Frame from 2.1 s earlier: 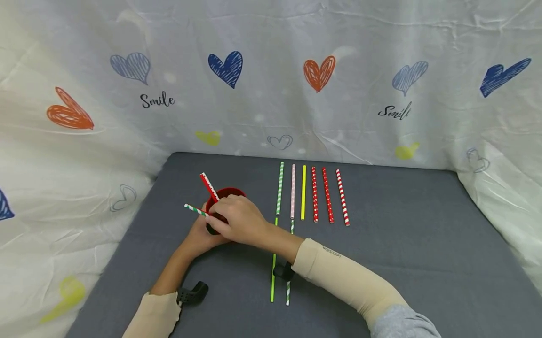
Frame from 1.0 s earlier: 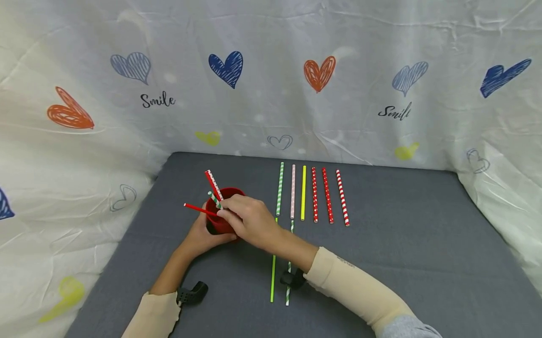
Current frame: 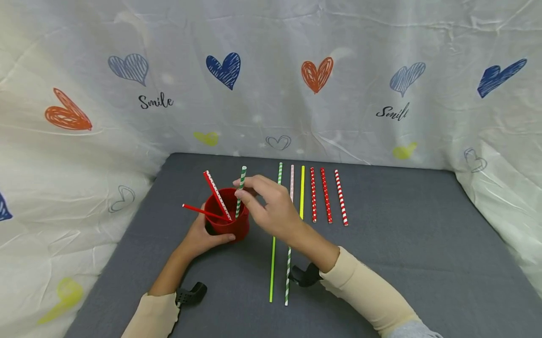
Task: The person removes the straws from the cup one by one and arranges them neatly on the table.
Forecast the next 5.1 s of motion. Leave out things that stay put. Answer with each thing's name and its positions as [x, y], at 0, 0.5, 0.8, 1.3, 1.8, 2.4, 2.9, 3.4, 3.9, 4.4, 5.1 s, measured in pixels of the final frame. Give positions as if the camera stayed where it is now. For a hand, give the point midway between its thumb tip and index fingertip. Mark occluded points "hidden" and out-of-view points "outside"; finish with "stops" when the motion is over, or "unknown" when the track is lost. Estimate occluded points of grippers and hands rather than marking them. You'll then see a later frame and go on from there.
dark green and white striped straw: [240, 192] [253, 193] [259, 199] [289, 199] [306, 211] [307, 237] [307, 257] [305, 263] stops
right hand: [233, 193] [247, 189] [257, 192] [285, 185] [303, 195] [302, 219] [299, 241] [297, 247] stops

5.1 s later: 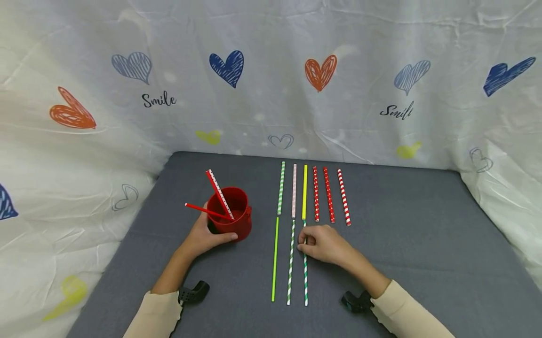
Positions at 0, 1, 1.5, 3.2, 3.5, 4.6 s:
white straw with red pattern: [222, 195] [222, 195] [222, 195] [221, 201] [228, 203] [242, 191]
right hand: [298, 247] [263, 207] [238, 187] [215, 207] [221, 209] [231, 199]

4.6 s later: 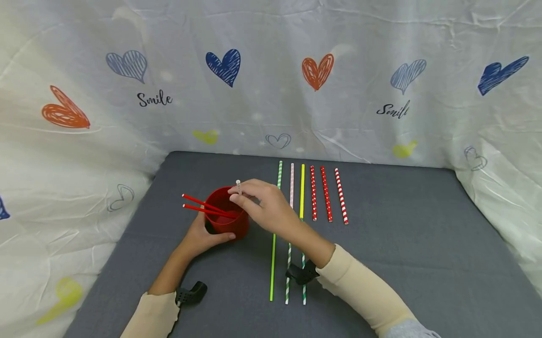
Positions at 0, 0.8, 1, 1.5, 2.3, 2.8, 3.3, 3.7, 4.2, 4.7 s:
white straw with red pattern: [240, 191] [263, 186] [267, 186] [279, 204] [298, 226] [311, 238] [317, 253] [321, 259] [325, 266] [323, 265]
right hand: [228, 199] [250, 187] [256, 185] [264, 189] [282, 204] [293, 215] [305, 235] [309, 241] [312, 249] [312, 249]

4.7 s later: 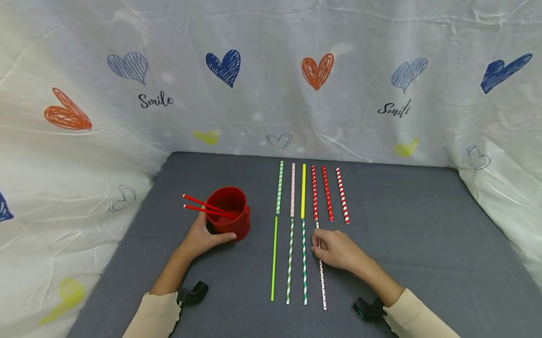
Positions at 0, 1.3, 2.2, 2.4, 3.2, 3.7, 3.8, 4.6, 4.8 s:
solid red straw: [209, 206] [209, 206] [209, 206] [209, 206] [209, 206] [209, 211] [210, 211] [216, 216] [220, 219]
solid red straw: [209, 211] [209, 211] [209, 211] [209, 211] [209, 211] [208, 214] [208, 214] [214, 220] [220, 223]
right hand: [313, 249] [304, 243] [253, 221] [236, 215] [214, 217] [214, 217] [215, 218] [217, 223] [219, 224]

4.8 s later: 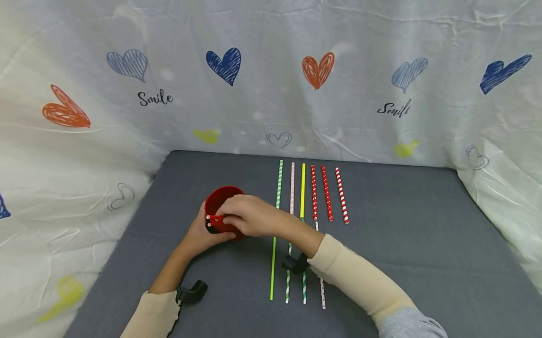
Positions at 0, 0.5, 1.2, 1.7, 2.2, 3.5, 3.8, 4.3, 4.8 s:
solid red straw: [219, 218] [227, 215] [242, 218] [270, 228] [299, 240] [341, 251] [347, 264] [345, 267] [343, 263]
right hand: [219, 223] [225, 221] [240, 220] [264, 228] [288, 243] [331, 239] [333, 238] [331, 250] [331, 249]

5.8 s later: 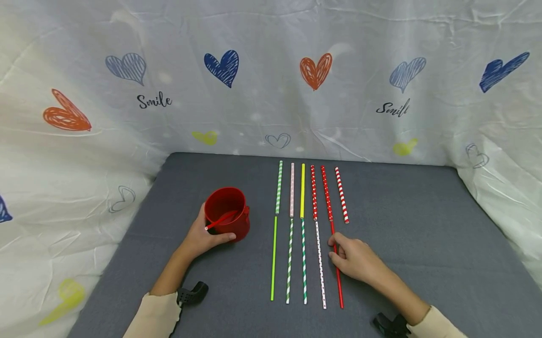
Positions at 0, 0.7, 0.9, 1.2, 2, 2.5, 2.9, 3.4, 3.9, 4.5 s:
right hand: [328, 251] [324, 244] [318, 234] [298, 224] [232, 217] [222, 215] [220, 220] [220, 219] [221, 218] [226, 219]

